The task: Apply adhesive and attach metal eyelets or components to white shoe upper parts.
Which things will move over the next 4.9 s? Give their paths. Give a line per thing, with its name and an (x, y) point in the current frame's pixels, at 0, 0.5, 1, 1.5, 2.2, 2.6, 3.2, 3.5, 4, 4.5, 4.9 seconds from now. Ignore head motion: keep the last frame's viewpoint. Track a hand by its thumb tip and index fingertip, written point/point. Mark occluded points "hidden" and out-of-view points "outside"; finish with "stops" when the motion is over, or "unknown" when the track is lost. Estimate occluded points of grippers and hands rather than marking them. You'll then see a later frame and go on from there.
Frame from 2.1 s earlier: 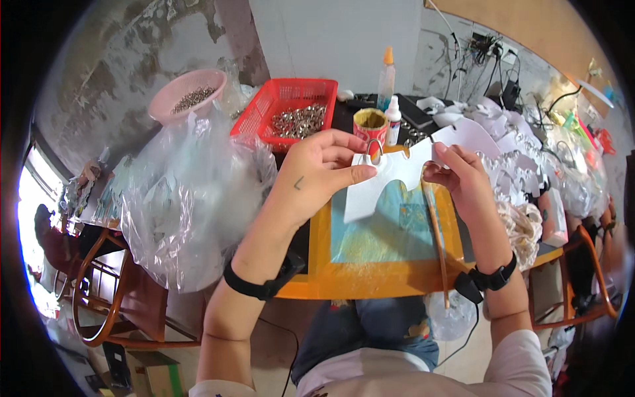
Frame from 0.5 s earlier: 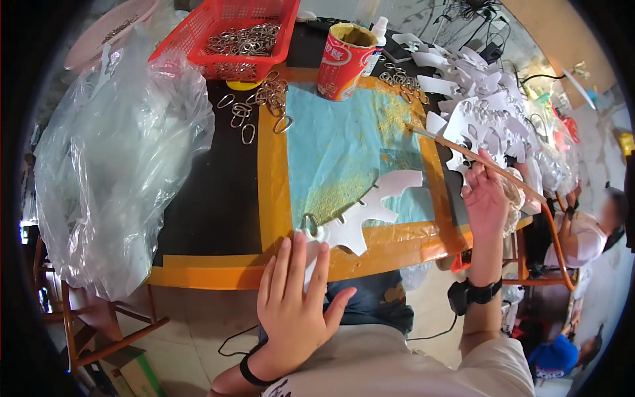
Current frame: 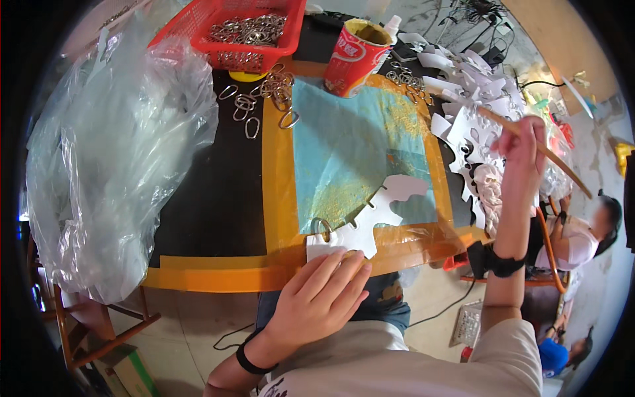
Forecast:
wooden glue brush: (534, 145) (509, 196) (468, 17) (476, 15) (508, 61) (475, 241) (461, 257) (460, 258) (462, 252) (462, 248) (468, 251)
left hand: (362, 292)/(368, 266) (356, 275)/(370, 250) (355, 273)/(371, 249) (354, 273)/(371, 248) (352, 270)/(369, 249) (353, 269)/(371, 246) (354, 275)/(373, 254) stops
right hand: (528, 128)/(518, 129) (516, 179)/(505, 177) (440, 7)/(441, 20) (466, 3)/(466, 16) (508, 47)/(499, 54) (482, 229)/(466, 225) (458, 249)/(450, 247) (456, 249)/(449, 247) (457, 243)/(449, 241) stops

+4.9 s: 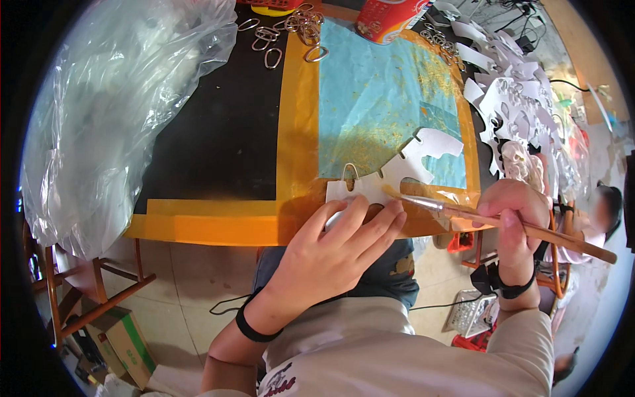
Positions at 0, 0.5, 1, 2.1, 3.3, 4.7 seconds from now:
white shoe upper piece: (392, 172) (391, 171) (392, 170) (397, 174) (377, 167) (373, 163)
wooden glue brush: (501, 223) (493, 223) (503, 221) (486, 194) outside (555, 105)
left hand: (371, 240)/(390, 214) (369, 239)/(393, 216) (366, 241)/(395, 216) (352, 202)/(337, 189) (351, 209)/(359, 196) (347, 207)/(357, 195)
right hand: (494, 213)/(483, 209) (488, 212)/(478, 209) (496, 211)/(484, 207) (507, 191)/(496, 189) outside (553, 94)/(532, 88)

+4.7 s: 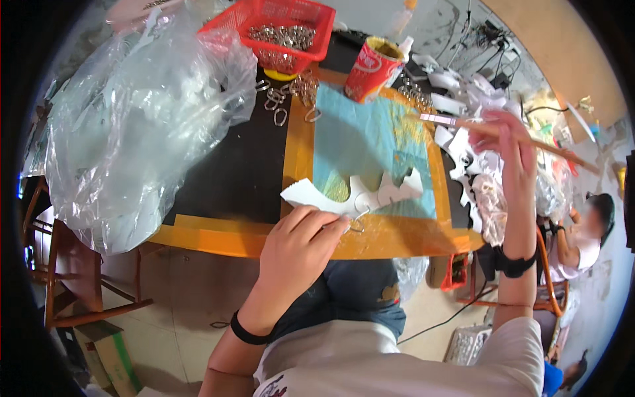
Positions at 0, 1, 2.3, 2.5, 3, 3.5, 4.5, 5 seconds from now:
wooden glue brush: (504, 134) (466, 234) (467, 228) (472, 234) (455, 243) (447, 249) (450, 258) (453, 256)
right hand: (501, 125)/(484, 124) (444, 226)/(437, 223) (445, 223)/(440, 218) (452, 230)/(451, 221) (446, 243)/(438, 228) (442, 249)/(430, 234) (445, 256)/(433, 243) (440, 256)/(429, 241)

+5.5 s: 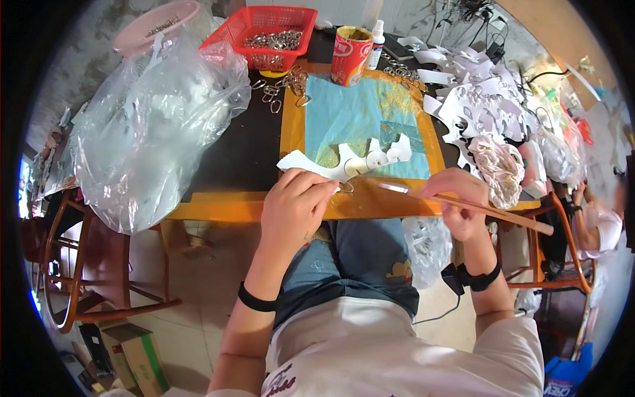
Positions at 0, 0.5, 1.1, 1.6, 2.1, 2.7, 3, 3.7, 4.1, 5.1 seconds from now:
white shoe upper piece: (346, 164) (357, 159) (375, 141) (410, 132) (457, 15) outside (418, 1) outside (398, 7) (405, 28)
wooden glue brush: (463, 204) (466, 152) (415, 163) stops
left hand: (328, 193)/(334, 184) (324, 170)/(325, 165) (329, 152)/(281, 97) (338, 104)/(275, 47) (315, 2)/outside outside outside outside (302, 18)/outside (331, 27)/outside
right hand: (443, 200)/(433, 191) (465, 148)/(457, 128) (418, 160)/(414, 147) (501, 96)/(457, 48) (523, 58)/(487, 9) (500, 33)/(509, 37) (469, 23)/(484, 22) (488, 45)/(506, 48) (509, 53)/(516, 63) (496, 97)/(522, 81)

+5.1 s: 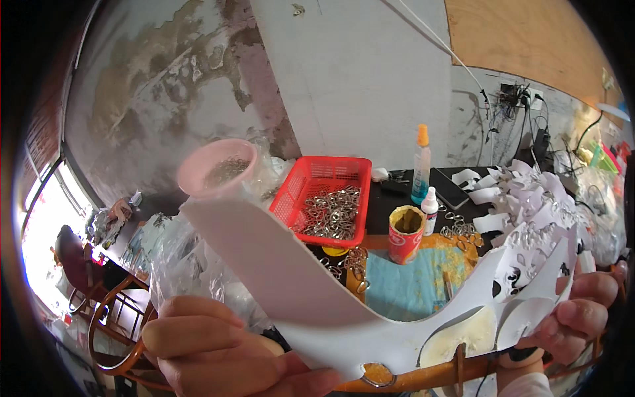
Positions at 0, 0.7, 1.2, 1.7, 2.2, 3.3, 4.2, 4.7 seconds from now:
white shoe upper piece: (412, 339) (417, 317) (427, 332) (413, 305) (423, 396) (398, 348) (397, 347) (392, 349)
oval metal ring: hidden hidden hidden hidden hidden hidden (373, 286) (397, 339)
left hand: (341, 375)/(326, 375) (351, 337)/(303, 325) (323, 326)/(252, 235) (338, 373)/(313, 356) outside (370, 351)/(357, 321) (372, 350)/(368, 330) (372, 350)/(370, 334)
right hand: (510, 331)/(535, 323) (507, 295)/(541, 254) (545, 273)/(573, 205) (537, 340)/(563, 318) unknown

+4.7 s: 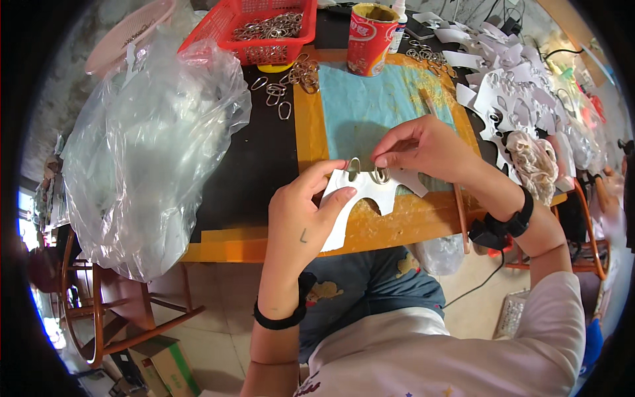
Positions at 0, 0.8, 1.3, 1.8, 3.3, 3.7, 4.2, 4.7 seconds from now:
white shoe upper piece: (376, 189) (382, 191) (385, 190) (390, 195) (400, 179) (389, 182) (387, 184) (373, 181)
oval metal ring: (380, 173) (375, 172) (383, 175) (404, 198) (406, 183) (386, 168) (381, 166) (374, 161)
left hand: (349, 192)/(341, 169) (370, 189)/(338, 182) (370, 187)/(348, 186) (386, 201)/(382, 215) (391, 172)/(400, 155) (374, 163)/(379, 150) (373, 162)/(373, 141) (373, 182)/(352, 175)
right hand: (380, 164)/(376, 159) (377, 167)/(378, 158) (385, 164)/(387, 159) (384, 181)/(383, 189) (376, 161)/(371, 168) (379, 162)/(372, 171) (384, 172)/(373, 171) (383, 173)/(390, 159)

